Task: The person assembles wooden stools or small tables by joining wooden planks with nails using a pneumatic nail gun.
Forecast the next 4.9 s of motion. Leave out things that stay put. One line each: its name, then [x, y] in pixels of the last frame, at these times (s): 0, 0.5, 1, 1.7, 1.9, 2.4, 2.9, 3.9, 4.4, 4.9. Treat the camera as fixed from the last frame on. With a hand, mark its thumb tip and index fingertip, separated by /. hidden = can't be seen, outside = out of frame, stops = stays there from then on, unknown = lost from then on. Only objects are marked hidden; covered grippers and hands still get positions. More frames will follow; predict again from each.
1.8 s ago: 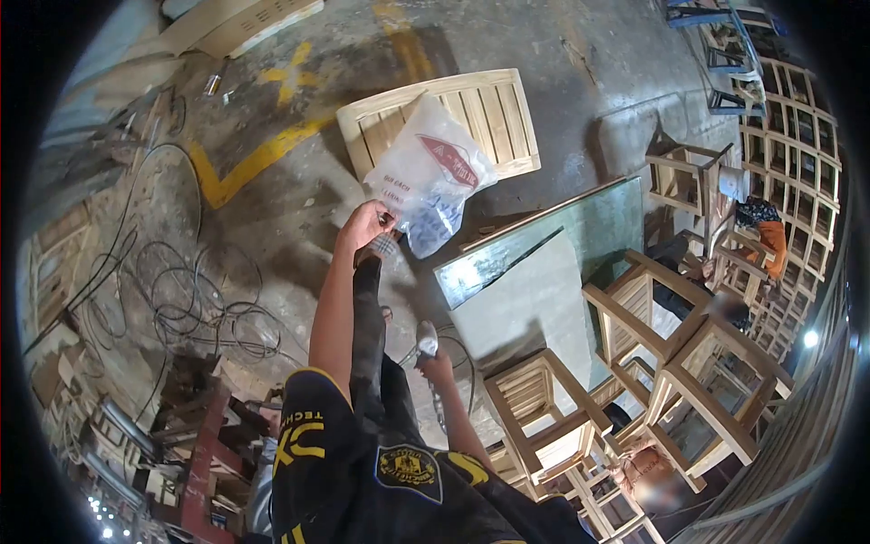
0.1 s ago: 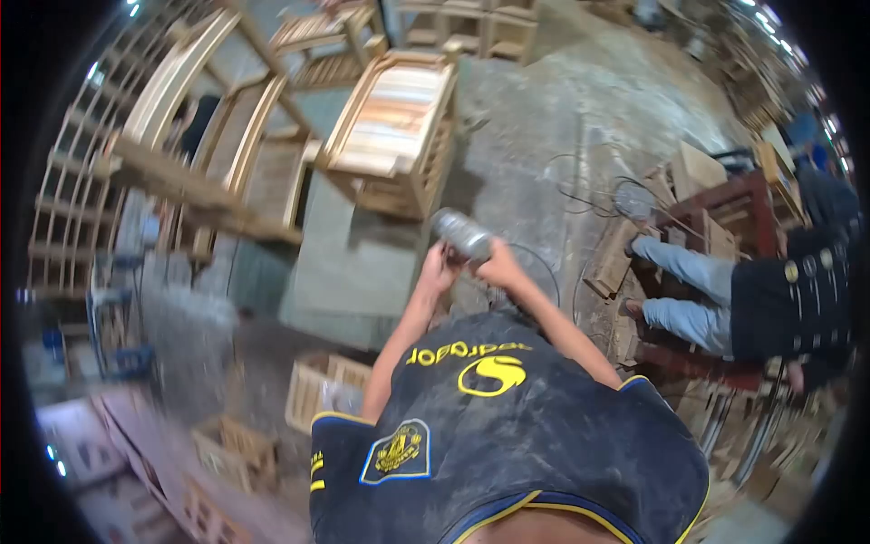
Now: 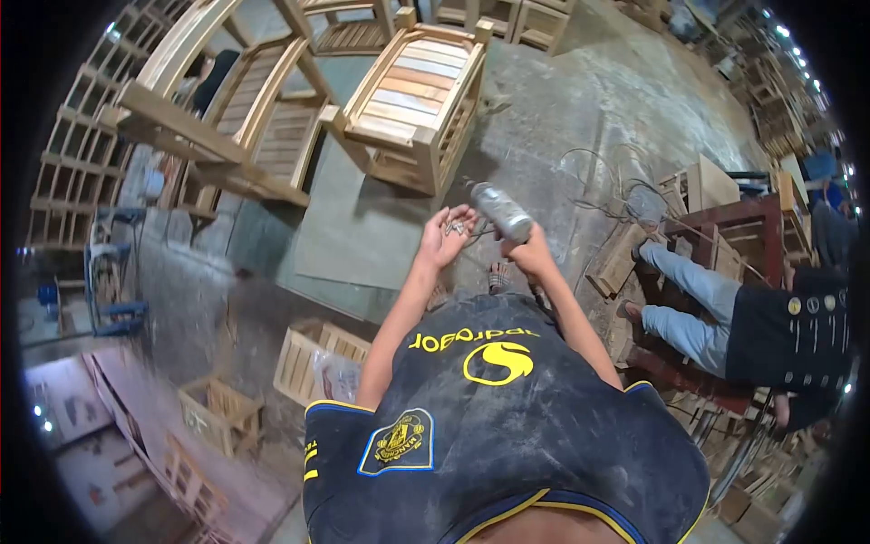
silver pneumatic screwdriver gun: [502, 214] [539, 226] [576, 195] [564, 80] [541, 70] [505, 87] [470, 129] [443, 161] [444, 159] [469, 121]
handful of small metal screws: [457, 227] [473, 225] [503, 215] hidden hidden hidden hidden hidden hidden hidden
left hand: [448, 209]/[466, 208] [474, 208]/[489, 206] [502, 199]/[510, 202] [510, 90]/[517, 95] [498, 92]/[505, 96] [497, 138]/[503, 136] [459, 162]/[460, 157] [441, 177]/[437, 173] [459, 164]/[458, 158] [462, 150]/[460, 145]
right hand: [503, 247]/[498, 233] [533, 255]/[536, 242] [577, 216]/[576, 207] [576, 94]/[570, 90] [558, 78]/[549, 72] [522, 86]/[516, 86] [484, 125]/[481, 125] [454, 162]/[448, 161] [455, 159]/[447, 161] [483, 115]/[481, 119]

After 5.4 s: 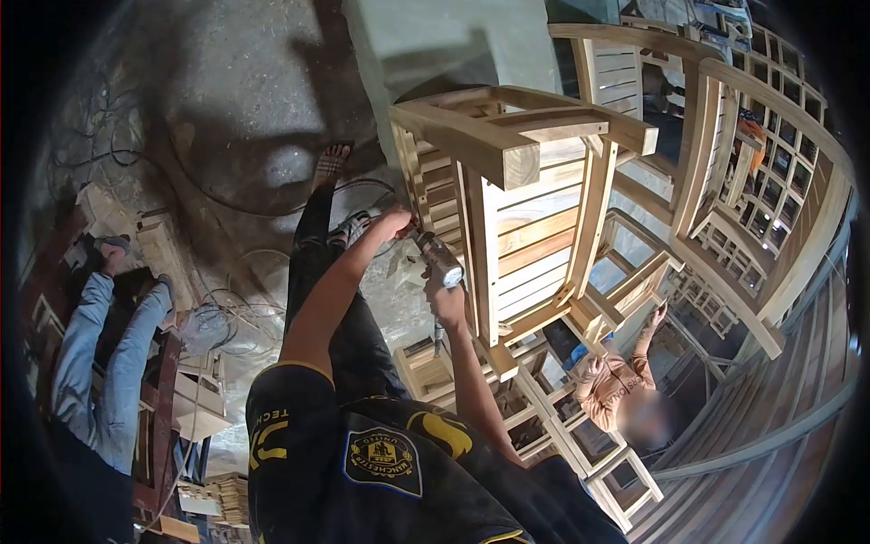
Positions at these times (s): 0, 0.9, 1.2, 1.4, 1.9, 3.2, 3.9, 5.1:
silver pneumatic screwdriver gun: [440, 261] [437, 234] [441, 231] [437, 223] [441, 233] [439, 299] [436, 299] hidden
left hand: [413, 215]/[417, 222] [424, 196]/[428, 203] [421, 200]/[425, 207] [413, 215]/[417, 220] [400, 225]/[406, 229] [435, 251]/[438, 255] [442, 248]/[444, 249] [373, 241]/[365, 257]
right hand: [429, 284]/[426, 277] [430, 251]/[432, 252] [428, 243]/[433, 248] [427, 239]/[430, 243] [426, 247]/[427, 253] [427, 312]/[433, 307] [423, 309]/[435, 301] [422, 272]/[420, 268]

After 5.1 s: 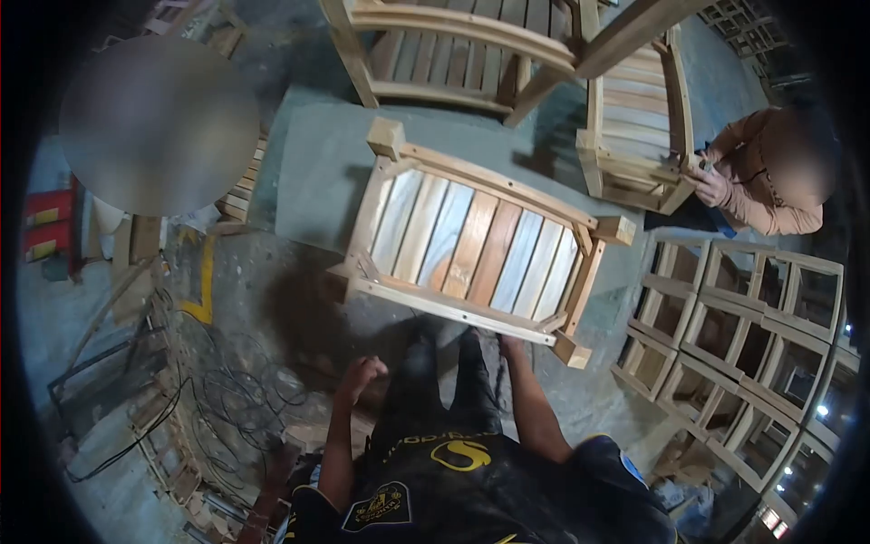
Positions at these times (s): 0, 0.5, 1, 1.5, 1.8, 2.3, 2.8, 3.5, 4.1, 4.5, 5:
silver pneumatic screwdriver gun: hidden [485, 335] [497, 340] [528, 271] [549, 217] [535, 200] [528, 413] [332, 347] [316, 248] [346, 215] [370, 178]
slatted wooden side table: [473, 248] [477, 246] [468, 249] [447, 264] [426, 252] [416, 229] [441, 229] stops
left hand: [376, 358]/[385, 367] [479, 207]/[467, 196] [480, 186]/[468, 171] [385, 250]/[363, 244] [367, 279]/[344, 288] [361, 266]/[351, 273] [269, 310]/[271, 316] [258, 266]/[258, 276] [332, 228]/[326, 234] [359, 198]/[360, 203] [376, 168]/[371, 168]
right hand: [500, 322]/[499, 319] [485, 348]/[490, 347] [497, 343]/[506, 330] [542, 317]/[552, 297] [551, 232]/[546, 221] [547, 211]/[547, 206] [519, 412]/[517, 416] [320, 363]/[324, 360] [300, 264]/[305, 259] [333, 228]/[338, 224] [354, 190]/[362, 188]

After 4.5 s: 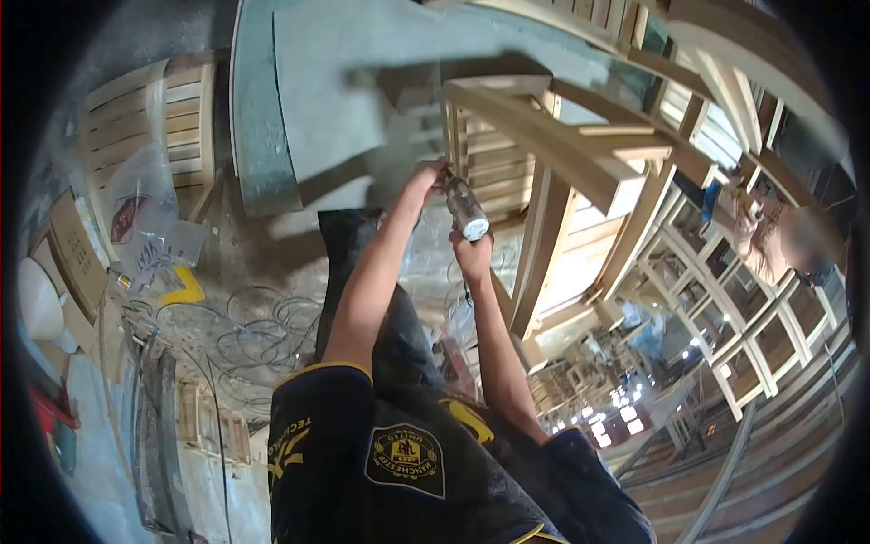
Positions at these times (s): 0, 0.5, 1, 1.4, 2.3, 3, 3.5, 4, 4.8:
silver pneumatic screwdriver gun: [466, 211] [487, 148] [476, 132] [460, 191] [598, 346] [594, 331] [590, 368] [481, 295] [501, 223]
left hand: [444, 157]/[452, 167] [465, 116]/[466, 121] [418, 181]/[421, 186] [403, 236]/[406, 248] [424, 250]/[426, 260] [421, 245]/[426, 253] [430, 256]/[432, 264] [462, 232]/[465, 238] [465, 181]/[472, 187]
right hand: [455, 233]/[458, 224] [472, 176]/[478, 168] [467, 157]/[473, 152] [467, 194]/[468, 186] [568, 371]/[576, 353] [569, 364]/[576, 333] [548, 393]/[553, 376] [458, 301]/[462, 292] [474, 232]/[484, 228]

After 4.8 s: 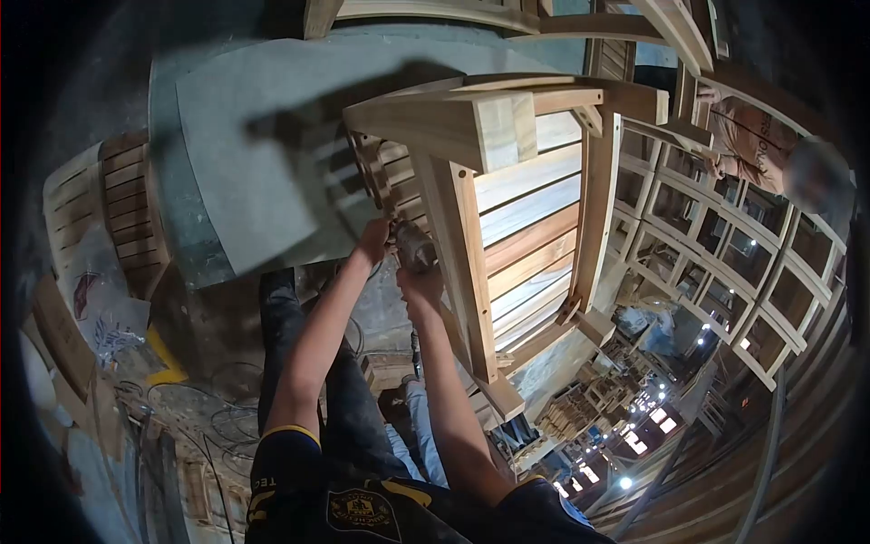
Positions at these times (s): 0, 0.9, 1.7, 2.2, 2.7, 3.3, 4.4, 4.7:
silver pneumatic screwdriver gun: [415, 248] [420, 324] [411, 316] [410, 308] [245, 131] [242, 124] stops
slatted wooden side table: [503, 224] [503, 224] [503, 224] [503, 224] [503, 224] [545, 293] [505, 195] [542, 205]
left hand: [392, 215]/[402, 220] [404, 271]/[401, 284] [403, 282]/[401, 280] [248, 291]/[250, 296] [229, 397]/[235, 393] [274, 400]/[287, 389] [455, 98]/[366, 68] [499, 33]/[431, 61]
right hand: [404, 268]/[417, 261] [404, 341]/[405, 336] [410, 311]/[412, 312] [395, 291]/[398, 296] [224, 162]/[235, 153] [533, 299]/[513, 257] [604, 251]/[603, 242] [673, 265]/[656, 258]

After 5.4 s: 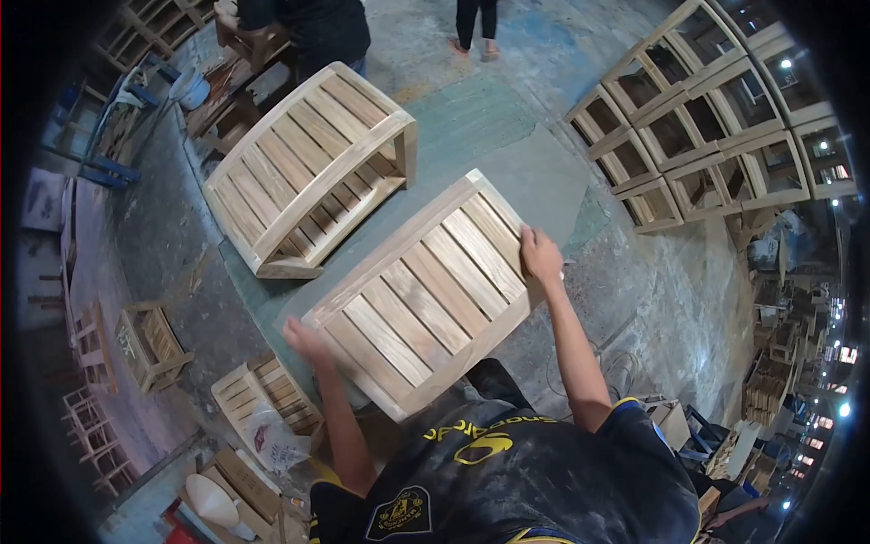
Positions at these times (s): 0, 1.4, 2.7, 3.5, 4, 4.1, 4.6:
slatted wooden side table: [424, 296] [548, 232] [472, 96] [489, 92] stops
left hand: [291, 319]/[296, 314] [496, 221]/[499, 219] [439, 60]/[436, 74] [374, 337]/[360, 345] [333, 334]/[320, 340] [341, 333]/[327, 339] [537, 290]/[538, 288]
right hand: [526, 228]/[532, 238] [674, 236]/[654, 225] [560, 46]/[560, 54] [490, 223]/[487, 202] [448, 215]/[448, 196] [451, 216]/[451, 197] [460, 216]/[460, 197]

